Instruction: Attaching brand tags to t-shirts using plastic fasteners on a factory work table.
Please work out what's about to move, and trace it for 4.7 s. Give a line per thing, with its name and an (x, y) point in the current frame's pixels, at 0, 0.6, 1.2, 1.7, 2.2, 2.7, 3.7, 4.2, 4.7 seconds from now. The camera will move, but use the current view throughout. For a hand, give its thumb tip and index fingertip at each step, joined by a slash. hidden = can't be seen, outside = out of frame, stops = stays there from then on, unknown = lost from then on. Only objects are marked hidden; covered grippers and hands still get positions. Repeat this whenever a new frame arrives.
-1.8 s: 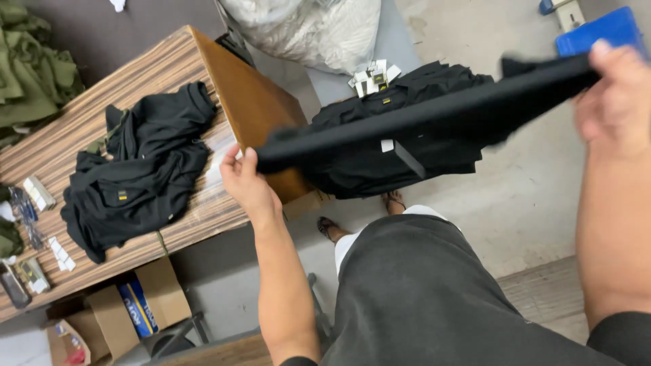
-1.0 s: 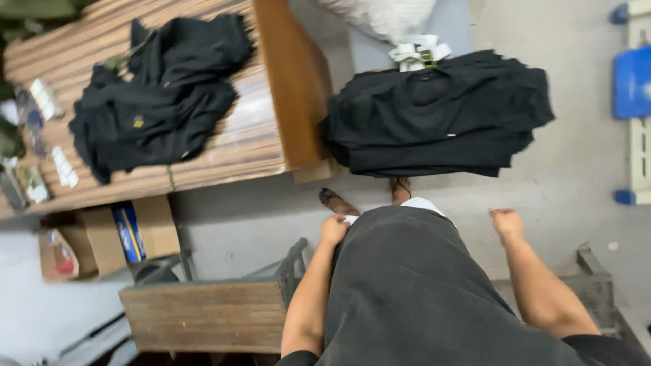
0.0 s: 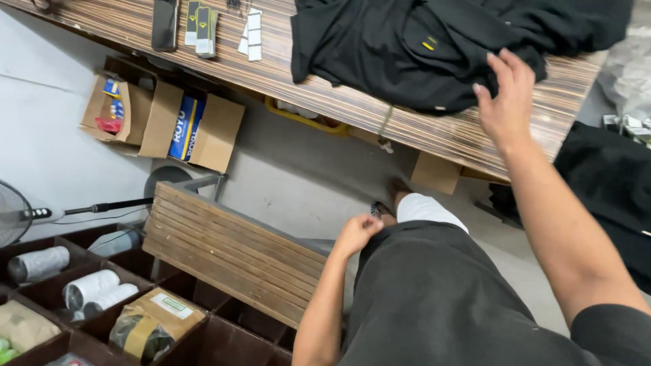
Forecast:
black t-shirt: (437, 55) (428, 61) outside (392, 46) (392, 36) (372, 13) outside stops
white paneled tag: (254, 36) (254, 36) (254, 36) (254, 36) (254, 36) (254, 36) (258, 37) (262, 42) (292, 54)
left hand: (382, 223)/(380, 226) (360, 61)/(381, 26) (257, 58)/(256, 65) (349, 8)/outside (373, 62)/(360, 17) (331, 34)/(328, 13) (260, 56)/(248, 41) (257, 58)/(250, 46) (282, 56)/(282, 49)
right hand: (480, 88)/(490, 61) (509, 113)/(487, 117) unknown

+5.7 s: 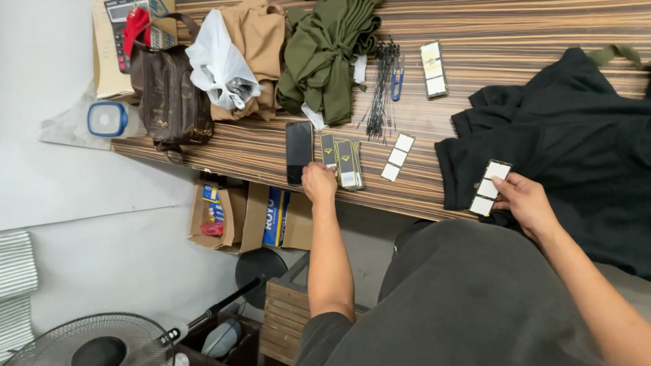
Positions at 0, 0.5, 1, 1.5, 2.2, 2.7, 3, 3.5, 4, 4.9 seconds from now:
white paneled tag: (490, 188) (495, 174) (491, 183) (520, 183) hidden hidden hidden hidden hidden hidden
black and yellow brand tag: (329, 153) (311, 140) (492, 174) (517, 171) (546, 173) (548, 179) (555, 180) (534, 167) (563, 168) (534, 179)
thin black plastic fastener: hidden hidden hidden hidden (391, 102) (472, 120) (475, 132) (502, 157) (507, 162) (517, 173)
left hand: (332, 167)/(323, 167) (318, 157)/(316, 158) (477, 191)/(464, 185) (397, 111)/(385, 118) (391, 110)/(387, 102) (469, 128)/(466, 118) (478, 129)/(474, 124) (503, 161)/(491, 147) (424, 124)/(421, 117) (515, 181)/(511, 165)
right hand: (494, 178)/(485, 177) (502, 165)/(490, 161) (491, 171)/(481, 168) (521, 163)/(512, 159) (545, 161)/(540, 155) (556, 165)/(541, 160) (568, 167)/(546, 160) (509, 167)/(519, 157) (542, 157)/(548, 150) (514, 175)/(519, 169)

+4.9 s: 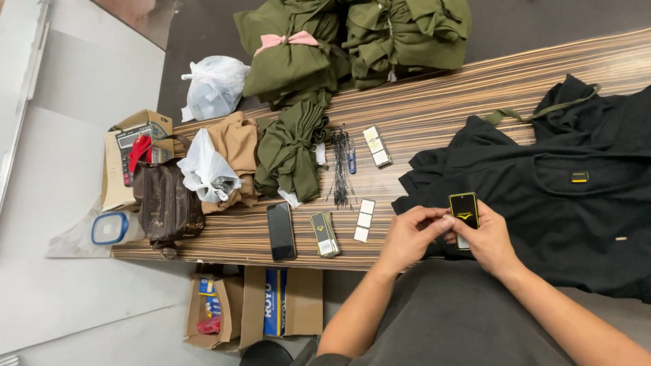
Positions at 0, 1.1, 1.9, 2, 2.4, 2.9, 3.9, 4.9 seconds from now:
black and yellow brand tag: (465, 218) (459, 224) (453, 231) (453, 236) (453, 232) (453, 234) (450, 235) (457, 238)
thin black plastic fastener: (446, 215) (429, 209) (428, 212) (430, 214) (434, 208) (439, 203) (426, 269) (447, 205)
left hand: (445, 221)/(440, 209) (424, 207)/(420, 206) (425, 211)/(424, 212) (427, 213)/(426, 215) (427, 208)/(426, 205) (438, 205)/(435, 200) (442, 213)/(442, 212) (449, 218)/(451, 205)
right hand: (447, 217)/(452, 211) (454, 213)/(451, 210) (460, 214)/(452, 210) (465, 215)/(456, 211) (446, 223)/(441, 218) (448, 223)/(438, 218) (446, 228)/(437, 209) (451, 225)/(442, 204)

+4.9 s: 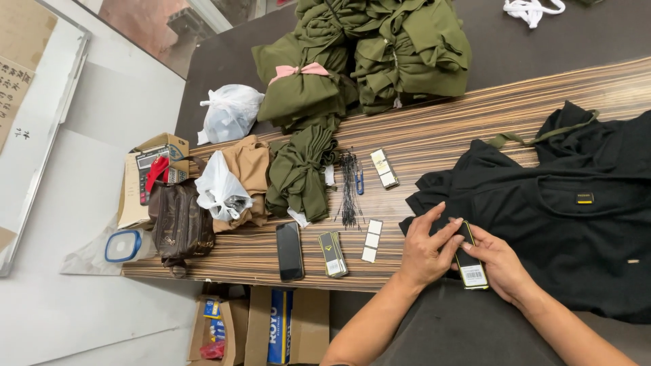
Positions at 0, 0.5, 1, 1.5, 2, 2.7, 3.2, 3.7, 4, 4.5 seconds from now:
black t-shirt: (565, 238) (565, 238) (565, 238) (565, 238) (565, 238) (565, 238) (572, 240) (582, 243) stops
white paneled tag: hidden hidden hidden hidden hidden (609, 242) (593, 249) stops
black and yellow brand tag: (468, 256) (480, 261) (532, 267) (577, 245) (590, 239) (600, 235) (589, 239) (595, 235) (590, 237) (589, 239)
thin black plastic fastener: (457, 223) (477, 223) (545, 230) (556, 208) (567, 210) (578, 210) (573, 203) (586, 202) (585, 202) (581, 204)
left hand: (459, 235)/(460, 222) (474, 233)/(478, 221) (537, 241)/(539, 226) (536, 210)/(537, 202) (553, 207)/(549, 203) (561, 208)/(555, 207) (563, 201)/(555, 204) (577, 200)/(570, 203) stops
right hand: (462, 244)/(451, 222) (484, 236)/(467, 236) (542, 237)/(534, 231) (584, 212)/(581, 211) (583, 213)/(584, 209) (599, 204)/(603, 205) (588, 203)/(593, 206) (601, 196)/(605, 204) (590, 195)/(597, 204) (580, 197)/(594, 205)

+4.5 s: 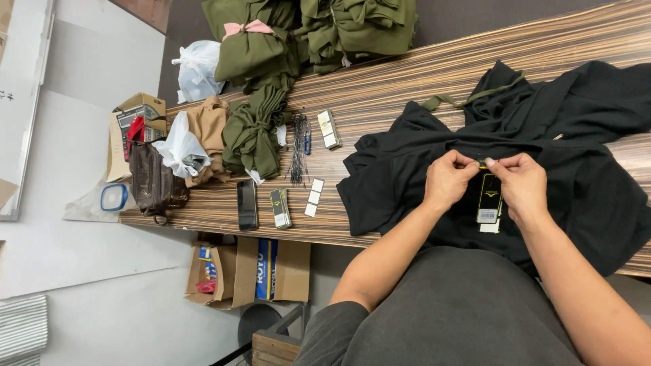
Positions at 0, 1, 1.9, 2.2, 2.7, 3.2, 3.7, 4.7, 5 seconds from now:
black and yellow brand tag: (489, 198) (487, 204) (484, 203) (483, 203) (481, 204) (479, 204) (478, 206) (481, 208) (483, 210)
left hand: (477, 166)/(473, 168) (472, 171)/(469, 172) (474, 173)/(474, 178) (475, 174)/(474, 179) (477, 176)/(468, 165) (468, 175)/(468, 163) (478, 166)/(475, 159) (500, 165)/(500, 164) (497, 160)/(497, 160)

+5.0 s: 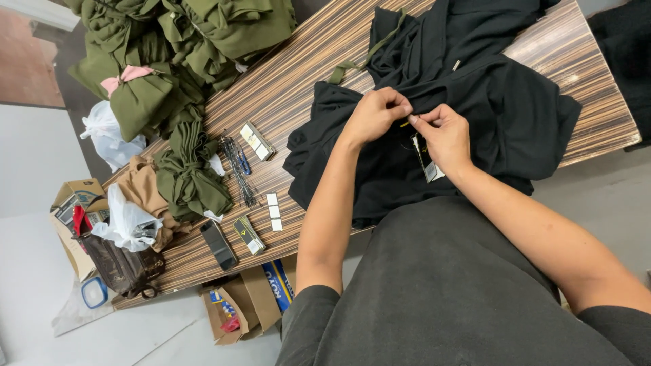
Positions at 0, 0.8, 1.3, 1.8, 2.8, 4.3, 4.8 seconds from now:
black t-shirt: (427, 150) (426, 151) (427, 152) (426, 152) (422, 155) outside outside
white paneled tag: (434, 165) (436, 163) (437, 164) (437, 161) (439, 143) hidden hidden
black and yellow brand tag: (425, 159) (423, 160) (424, 161) (424, 154) (432, 146) hidden hidden
left hand: (410, 112)/(411, 111) (411, 117)/(413, 115) (413, 120)/(412, 119) (381, 109)/(381, 104) (360, 221)/(355, 238) (485, 158)/(447, 154) outside
right hand: (413, 119)/(419, 119) (412, 126)/(417, 126) (412, 127)/(417, 127) (420, 133)/(432, 115) (501, 181)/(517, 180) unknown

